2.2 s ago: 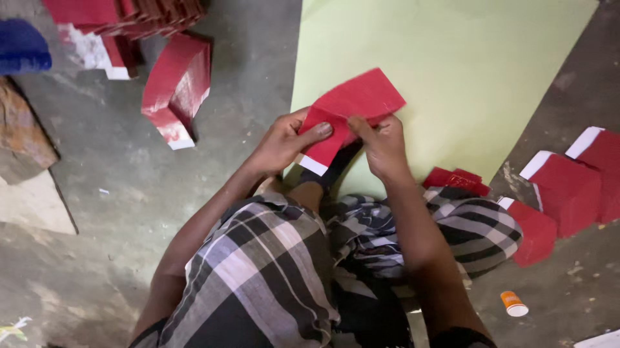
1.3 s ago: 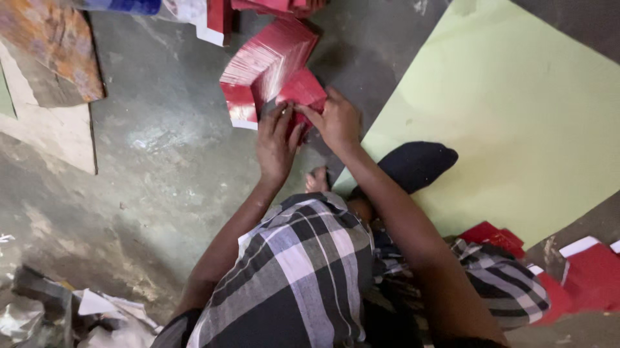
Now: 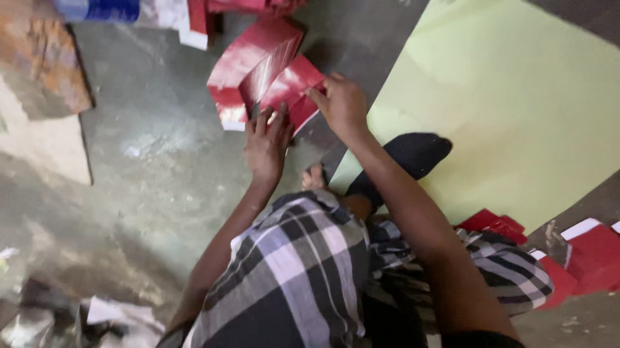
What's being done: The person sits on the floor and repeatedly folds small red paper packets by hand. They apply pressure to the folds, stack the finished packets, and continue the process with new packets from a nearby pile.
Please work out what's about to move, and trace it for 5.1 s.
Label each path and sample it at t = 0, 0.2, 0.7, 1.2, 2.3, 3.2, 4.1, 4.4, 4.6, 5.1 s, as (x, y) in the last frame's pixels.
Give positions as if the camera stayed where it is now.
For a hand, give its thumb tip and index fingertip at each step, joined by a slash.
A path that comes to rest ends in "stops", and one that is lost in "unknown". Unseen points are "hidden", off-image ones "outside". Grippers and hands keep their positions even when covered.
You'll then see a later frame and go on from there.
stack of red paper packets: (294, 91) (296, 87) (290, 77) (255, 30) (204, 59) stops
stack of red paper packets: outside outside outside outside outside (553, 174) (351, 71) (362, 80) (376, 71) (388, 125)
left hand: (290, 126)/(284, 103) (289, 124)/(283, 101) (282, 114)/(274, 91) (247, 80)/(229, 55) (299, 15)/(288, 26) unknown
right hand: (302, 90)/(317, 91) (304, 93)/(311, 96) (298, 79)/(314, 82) (315, 49)/(323, 51) (422, 130)/(426, 126) (613, 213)/outside (367, 105)/(405, 79) (353, 88)/(396, 61) (370, 84)/(426, 65) (399, 120)/(460, 102)

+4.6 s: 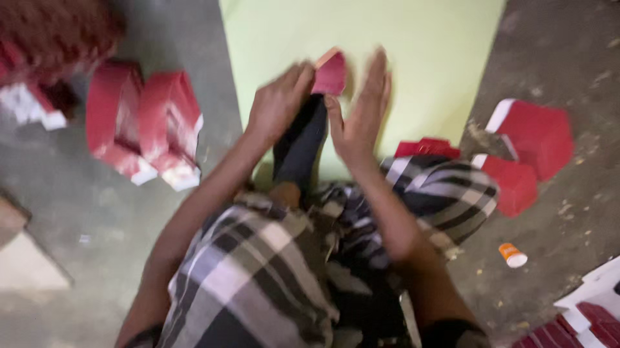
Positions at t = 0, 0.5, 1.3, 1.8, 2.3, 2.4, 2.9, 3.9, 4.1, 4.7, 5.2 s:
stack of red paper packets: (329, 73) (365, 116) (336, 99) (314, 109) (310, 108) (316, 107) (315, 109) (299, 97) (295, 105) (315, 96) (315, 92)
left hand: (314, 92)/(311, 72) (338, 132)/(348, 111) (308, 128)/(322, 88) (305, 95)/(308, 87) (300, 95)/(303, 86) (295, 96)/(299, 85) (299, 96)/(306, 92) unknown
right hand: (326, 98)/(366, 58) (365, 121)/(411, 79) (421, 153)/(464, 129) (330, 127)/(351, 81) (305, 128)/(327, 84) (364, 132)/(359, 88) (317, 138)/(344, 96) (295, 124)/(320, 79) (296, 130)/(324, 85) (319, 121)/(351, 75) (340, 90)/(360, 54)

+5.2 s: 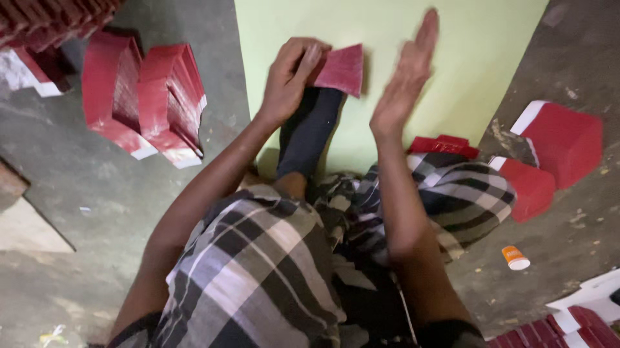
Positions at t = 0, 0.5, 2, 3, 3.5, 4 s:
stack of red paper packets: (338, 70) (326, 68) (319, 45) (338, 49) (341, 54) (327, 59)
left hand: (317, 53)/(322, 54) (323, 77)/(321, 36) (316, 73)/(316, 23) (322, 30)/(330, 26) (318, 28)/(326, 30) (320, 73)/(319, 35)
right hand: (369, 70)/(395, 30) (385, 55)/(339, 37) (362, 93)/(399, 42) (370, 70)/(394, 17) (391, 23)/(373, 2) (391, 34)/(344, 31)

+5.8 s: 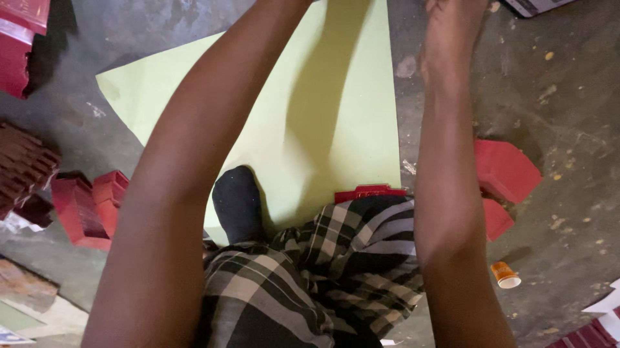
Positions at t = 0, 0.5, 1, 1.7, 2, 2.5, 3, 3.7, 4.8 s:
stack of red paper packets: (506, 169) (506, 169) (506, 169) (483, 155) (310, 220) (233, 141) (244, 134) (270, 181) (243, 157)

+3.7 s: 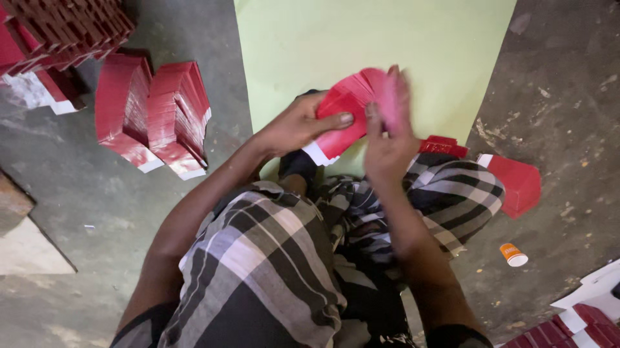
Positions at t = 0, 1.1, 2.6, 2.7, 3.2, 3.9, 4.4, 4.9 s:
stack of red paper packets: (354, 111) (313, 89) (312, 63) (304, 52) (294, 56) (292, 94) (300, 87) (299, 90)
left hand: (348, 121)/(355, 112) (303, 75)/(310, 72) (314, 66)/(300, 46) (301, 50)/(289, 40) (301, 70)/(292, 44) (303, 108)/(300, 70) (292, 76)/(293, 60) (292, 75)/(298, 74)
right hand: (382, 104)/(416, 74) (331, 112)/(354, 71) (354, 81)/(349, 60) (345, 90)/(357, 61) (306, 122)/(326, 84) (332, 110)/(350, 68) (354, 102)/(370, 57) (330, 97)/(345, 55)

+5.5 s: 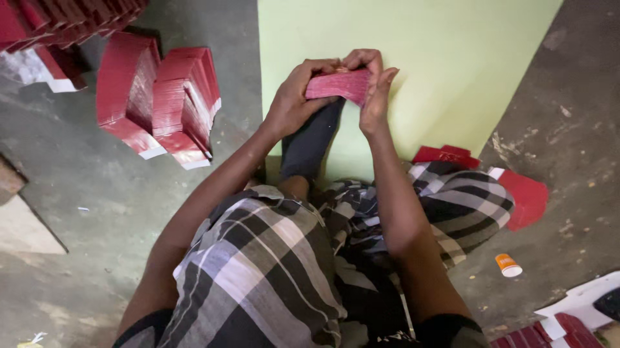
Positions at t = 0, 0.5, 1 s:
stack of red paper packets: (339, 86) (368, 68) (355, 97)
left hand: (333, 97)/(330, 63) (358, 78)/(349, 51) (354, 112)/(349, 83)
right hand: (400, 65)/(354, 61) (406, 53)/(383, 52) (369, 116)/(429, 80)

